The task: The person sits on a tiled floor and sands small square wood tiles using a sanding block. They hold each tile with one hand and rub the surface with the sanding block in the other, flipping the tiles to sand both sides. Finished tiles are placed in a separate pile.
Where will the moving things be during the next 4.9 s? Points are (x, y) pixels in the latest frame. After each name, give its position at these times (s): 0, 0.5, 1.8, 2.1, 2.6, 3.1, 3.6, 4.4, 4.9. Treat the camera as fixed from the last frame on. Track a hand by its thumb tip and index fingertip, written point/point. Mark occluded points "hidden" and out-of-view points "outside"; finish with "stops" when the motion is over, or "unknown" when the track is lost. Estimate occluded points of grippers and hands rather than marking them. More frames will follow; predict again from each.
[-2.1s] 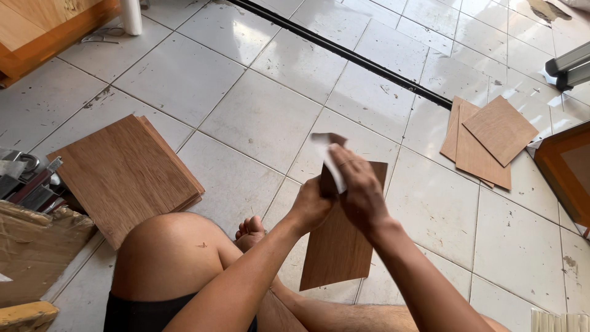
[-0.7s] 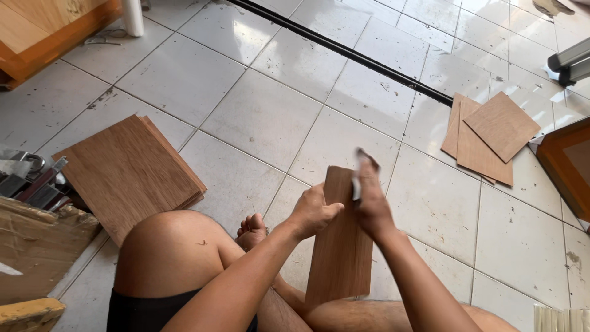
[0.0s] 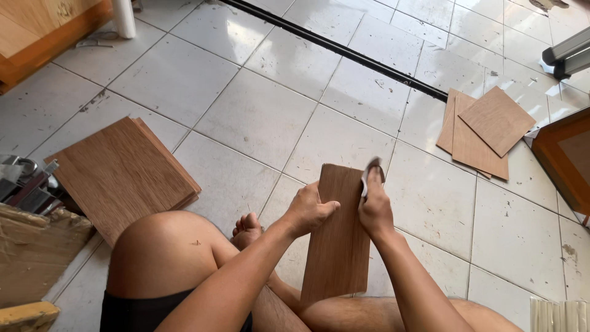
square plywood tile: (337, 234) (345, 236) (348, 226) (352, 225) (345, 225) (343, 229) (345, 229) (344, 191) (334, 182)
folded brown sandpaper: (371, 176) (339, 167) (336, 182) (329, 176) (369, 178) (354, 187) (368, 191) (344, 185) (318, 186)
left hand: (337, 212)/(336, 206) (339, 211)/(344, 204) (333, 207)/(332, 201) (328, 207)/(330, 203) (330, 206)/(327, 201) (325, 212)/(324, 203) (331, 212)/(327, 203) (298, 149)/(321, 152) (287, 142)/(318, 145)
right hand: (367, 199)/(372, 165) (340, 194)/(332, 161) (351, 204)/(332, 175) (339, 203)/(322, 175) (375, 195)/(367, 175) (358, 208)/(349, 188) (374, 209)/(362, 184) (332, 213)/(336, 186) (305, 219)/(306, 188)

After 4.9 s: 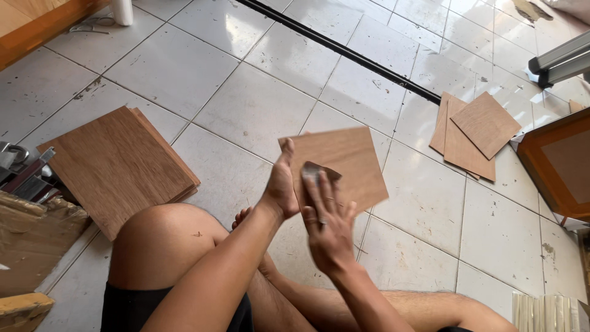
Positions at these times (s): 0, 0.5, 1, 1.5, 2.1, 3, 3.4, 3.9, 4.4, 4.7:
square plywood tile: (336, 175) (348, 190) (348, 179) (382, 169) (338, 195) (360, 205) (365, 208) (367, 218) (368, 210) (350, 183)
folded brown sandpaper: (319, 179) (321, 167) (409, 211) (398, 191) (363, 202) (387, 205) (404, 199) (396, 190) (365, 172) (386, 183)
left hand: (292, 134)/(321, 138) (308, 146)/(333, 149) (304, 141)/(320, 141) (344, 153)/(332, 150) (314, 170)/(324, 169) (338, 177)/(352, 179) (342, 178)/(353, 182) (361, 191)/(358, 189) (355, 179)/(364, 183) (317, 155)/(331, 157)
right hand: (306, 211)/(308, 181) (304, 198)/(311, 168) (435, 211)/(413, 202) (385, 217)/(384, 217) (354, 232)/(363, 210) (373, 198)/(388, 189) (401, 187)/(417, 185) (381, 190)/(398, 179) (345, 199)/(361, 172) (369, 201)/(378, 183)

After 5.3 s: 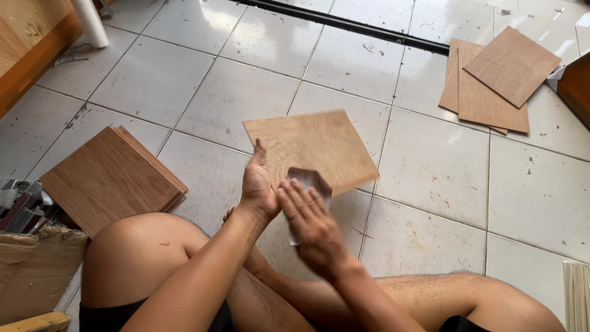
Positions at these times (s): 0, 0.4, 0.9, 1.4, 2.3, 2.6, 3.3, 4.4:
square plywood tile: (312, 157) (305, 155) (319, 152) (310, 153) (356, 185) (352, 189) (339, 177) (323, 155)
folded brown sandpaper: (308, 189) (303, 189) (331, 177) (389, 173) (363, 139) (367, 126) (371, 119) (381, 224)
left hand: (259, 144)/(271, 143) (258, 150)/(270, 142) (272, 141)/(295, 135) (267, 137)/(281, 129) (315, 161)/(332, 156) (322, 162)/(337, 155) (294, 155)/(302, 149) (264, 125)/(270, 137)
right hand: (303, 229)/(281, 197) (296, 225)/(281, 190) (326, 218)/(311, 176) (386, 206)/(388, 167) (346, 168)/(354, 136) (347, 156)/(359, 125) (371, 140)/(366, 116) (453, 184)/(410, 176)

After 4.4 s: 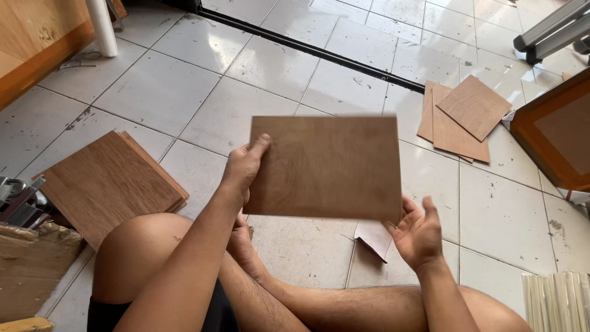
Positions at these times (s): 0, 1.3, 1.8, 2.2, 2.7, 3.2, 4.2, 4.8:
square plywood tile: (324, 168) (339, 166) (336, 182) (473, 110) (466, 134) stops
square plywood tile: (108, 187) (108, 187) (108, 187) (108, 187) (108, 187) (108, 187) (195, 161) (311, 160)
left hand: (271, 139)/(273, 151) (314, 148)/(335, 144) (301, 162)/(296, 165) (272, 160)/(289, 173) (297, 148)/(303, 187) (102, 127)/(138, 137) (197, 125)/(197, 123) (300, 178)/(298, 188)
right hand: (431, 201)/(395, 194) (312, 176)/(314, 147) (391, 194)/(389, 180) (476, 188)/(449, 197) (397, 197)/(391, 193) (202, 189)/(212, 184) (249, 163)/(251, 167) (333, 225)/(333, 236)

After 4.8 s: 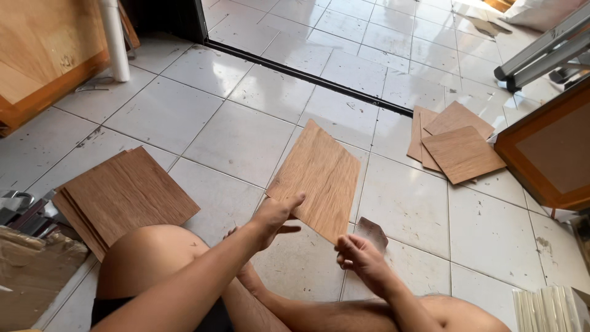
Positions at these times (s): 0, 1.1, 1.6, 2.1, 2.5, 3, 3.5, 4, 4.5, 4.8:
folded brown sandpaper: (372, 236) (320, 179) (327, 177) (389, 179) (365, 184) (355, 194) (350, 212) (360, 227) (349, 229) (357, 233)
square plywood tile: (316, 181) (333, 206) (331, 206) (336, 208) (338, 208) (340, 204) (332, 205) (318, 205) (318, 203) (319, 207)
left hand: (307, 198)/(305, 208) (313, 212)/(312, 217) (316, 212)/(314, 215) (316, 214)/(318, 208) (309, 218)/(319, 211) (322, 212)/(329, 208) (310, 202)/(319, 239) (310, 222)/(310, 247) (306, 223)/(311, 245) (319, 230)/(310, 245)
right hand: (340, 244)/(340, 256) (330, 211)/(311, 182) (333, 194)/(320, 180) (396, 193)/(381, 180) (374, 200)/(362, 181) (362, 220)/(351, 194) (362, 232)/(349, 218) (360, 246)/(354, 218) (347, 254)/(346, 224) (354, 268)/(355, 224)

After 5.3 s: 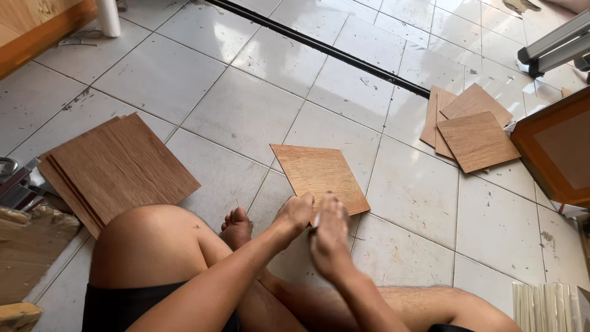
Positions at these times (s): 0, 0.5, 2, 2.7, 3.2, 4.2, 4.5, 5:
folded brown sandpaper: (327, 210) (316, 221) (353, 212) (334, 213) (327, 217) (322, 213) (332, 209) (335, 210)
square plywood tile: (320, 181) (319, 182) (319, 177) (319, 178) (322, 182) (326, 182) (324, 180) (335, 188)
left hand: (310, 200)/(308, 220) (310, 201)/(312, 224) (314, 196)/(302, 208) (306, 200)/(303, 214) (310, 203)/(312, 224) (315, 196)/(322, 213) (319, 199)/(322, 220) (324, 204)/(318, 217)
right hand: (324, 242)/(328, 201) (306, 249)/(319, 206) (344, 236)/(352, 207) (333, 235)/(335, 204) (323, 250)/(326, 202) (306, 239)/(318, 193) (313, 233)/(327, 199) (323, 231)/(328, 195)

